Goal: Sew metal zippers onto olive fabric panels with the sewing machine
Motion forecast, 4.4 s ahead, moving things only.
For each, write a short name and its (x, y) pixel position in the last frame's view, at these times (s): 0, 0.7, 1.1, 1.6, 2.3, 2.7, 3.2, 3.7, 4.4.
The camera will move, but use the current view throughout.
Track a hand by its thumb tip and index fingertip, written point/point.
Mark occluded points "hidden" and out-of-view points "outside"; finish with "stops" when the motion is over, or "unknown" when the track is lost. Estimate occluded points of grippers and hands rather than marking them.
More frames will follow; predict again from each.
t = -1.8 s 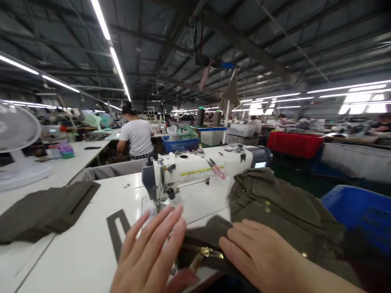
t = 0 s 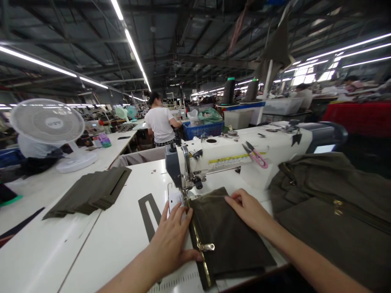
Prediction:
olive fabric panel with gold zipper: (225, 236) (224, 236) (223, 230) (221, 229) (222, 232) (221, 232) (224, 243) (226, 245) (227, 225)
slotted olive fabric strip: (152, 220) (152, 220) (152, 220) (152, 220) (157, 243) (169, 263) (161, 250) (201, 249) (197, 241)
left hand: (207, 261)/(195, 214) (215, 270)/(197, 211) (213, 266)/(196, 209) (212, 275)/(195, 210) (164, 291)/(160, 231) outside/(173, 259) (166, 226)/(172, 216) (186, 227)/(194, 223) (188, 228)/(192, 223)
right hand: (227, 196)/(230, 199) (236, 213)/(231, 200) (201, 227)/(196, 206) (212, 242)/(208, 238) (202, 224)/(194, 210) (204, 225)/(193, 209) (204, 230)/(194, 215) (204, 233)/(193, 217) (196, 222)/(189, 207)

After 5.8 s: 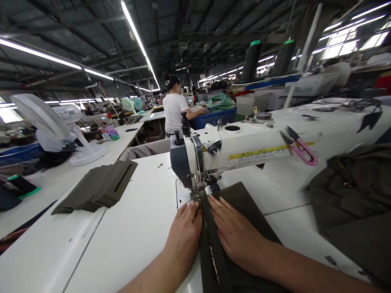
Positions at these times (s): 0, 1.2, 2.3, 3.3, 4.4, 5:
olive fabric panel with gold zipper: (243, 232) (242, 223) (235, 212) (235, 211) (231, 192) (232, 195)
slotted olive fabric strip: (211, 248) (211, 237) (206, 226) (205, 211) (202, 203) (200, 199)
left hand: (198, 220)/(204, 213) (197, 217)/(203, 209) (194, 211)/(201, 208) (198, 225)/(205, 219) (189, 210)/(190, 222) (204, 222)/(205, 228)
right hand: (216, 227)/(201, 208) (219, 225)/(201, 205) (217, 245)/(204, 224) (214, 251)/(207, 250) (205, 211)/(203, 207) (209, 198)/(207, 199)

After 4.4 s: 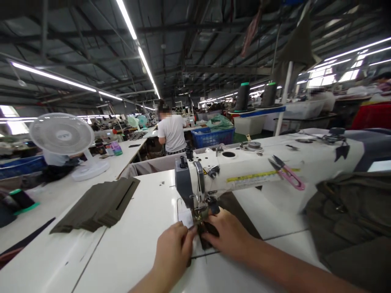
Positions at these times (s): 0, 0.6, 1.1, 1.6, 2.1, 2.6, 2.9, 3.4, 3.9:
olive fabric panel with gold zipper: (232, 213) (233, 217) (235, 215) (236, 215) (231, 217) (230, 210) (229, 205) stops
slotted olive fabric strip: (204, 224) (203, 220) (204, 220) (204, 221) (205, 227) (205, 220) (203, 216) stops
left hand: (192, 231)/(192, 245) (206, 245)/(207, 252) (203, 246)/(207, 250) (207, 255)/(208, 258) (200, 253)/(207, 246) (199, 237)/(206, 236) (198, 228)/(202, 226) (196, 226)/(199, 226) (194, 224)/(199, 226)
right hand: (207, 233)/(205, 229) (211, 220)/(209, 221) (209, 213)/(210, 216) (211, 212)/(212, 214) (220, 242)/(210, 244) (217, 230)/(210, 235) (213, 220)/(211, 229) (213, 217)/(208, 223) (212, 216)/(208, 225)

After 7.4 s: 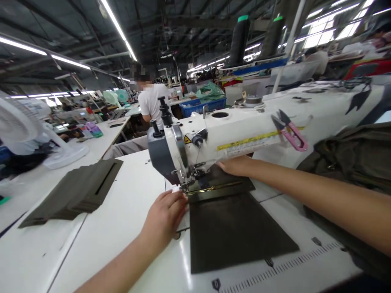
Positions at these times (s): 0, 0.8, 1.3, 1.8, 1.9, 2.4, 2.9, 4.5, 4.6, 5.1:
olive fabric panel with gold zipper: (235, 226) (235, 228) (231, 224) (228, 219) (229, 219) (225, 215) (207, 244) (228, 228) (227, 234) (232, 234)
slotted olive fabric strip: (218, 188) (216, 187) (223, 182) (220, 180) (220, 181) (217, 180) (204, 233) (194, 230) (197, 240) (201, 242)
left hand: (187, 209)/(192, 206) (185, 205)/(187, 206) (187, 203)/(190, 203) (186, 198)/(186, 203) (186, 198)/(186, 203) (184, 197)/(185, 201) (189, 245)/(201, 238) (185, 247)/(195, 248) (186, 266)/(200, 259) (187, 243)/(195, 238)

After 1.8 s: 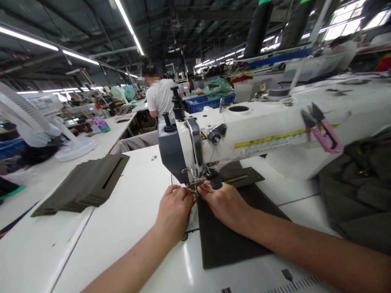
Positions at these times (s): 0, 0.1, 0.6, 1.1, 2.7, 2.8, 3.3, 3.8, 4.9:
olive fabric panel with gold zipper: (239, 221) (240, 221) (235, 216) (218, 247) (240, 232) (238, 237) (244, 238) (244, 242) (246, 237)
slotted olive fabric strip: (231, 180) (230, 181) (228, 179) (214, 235) (202, 231) (205, 241) (210, 244) stops
left hand: (194, 197)/(194, 202) (194, 196)/(193, 202) (192, 195)/(193, 199) (199, 248)/(212, 241) (194, 249)/(205, 250) (195, 270)/(210, 263) (195, 244)/(204, 240) (193, 240)/(205, 225) (194, 237)/(205, 226)
right hand: (204, 195)/(197, 195) (204, 195)/(197, 196) (205, 194)/(200, 192) (249, 278)/outside (216, 190)/(218, 181) (221, 186)/(219, 177) (238, 170)/(230, 175) (233, 175)/(230, 175) (235, 181)/(239, 183)

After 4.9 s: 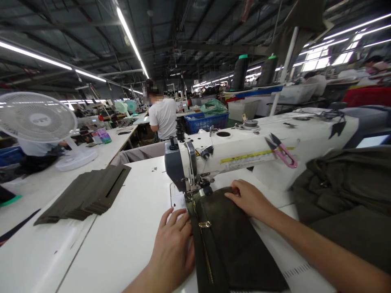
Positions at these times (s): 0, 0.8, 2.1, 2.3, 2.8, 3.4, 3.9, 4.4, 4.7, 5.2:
olive fabric panel with gold zipper: (235, 239) (234, 239) (231, 235) (228, 232) (228, 227) (228, 225) (225, 215) (221, 199) (221, 207) (221, 210)
slotted olive fabric strip: (205, 246) (205, 248) (207, 250) (209, 249) (206, 242) (204, 234) (201, 222) (196, 209) (199, 215) (199, 218)
left hand: (190, 238)/(200, 229) (194, 242)/(200, 225) (197, 244)/(197, 215) (198, 240)/(197, 215) (193, 239)/(200, 221) (188, 235)/(199, 219) (188, 218)/(199, 212) (185, 217)/(195, 212) (187, 213)/(194, 213) (186, 216)/(193, 212)
right hand: (227, 191)/(230, 193) (230, 183)/(230, 193) (204, 225)/(196, 209) (205, 223)/(195, 207) (219, 279)/(207, 238) (220, 265)/(201, 246) (214, 241)/(197, 231) (202, 210)/(198, 212) (198, 200)/(202, 200) (198, 222)/(196, 208)

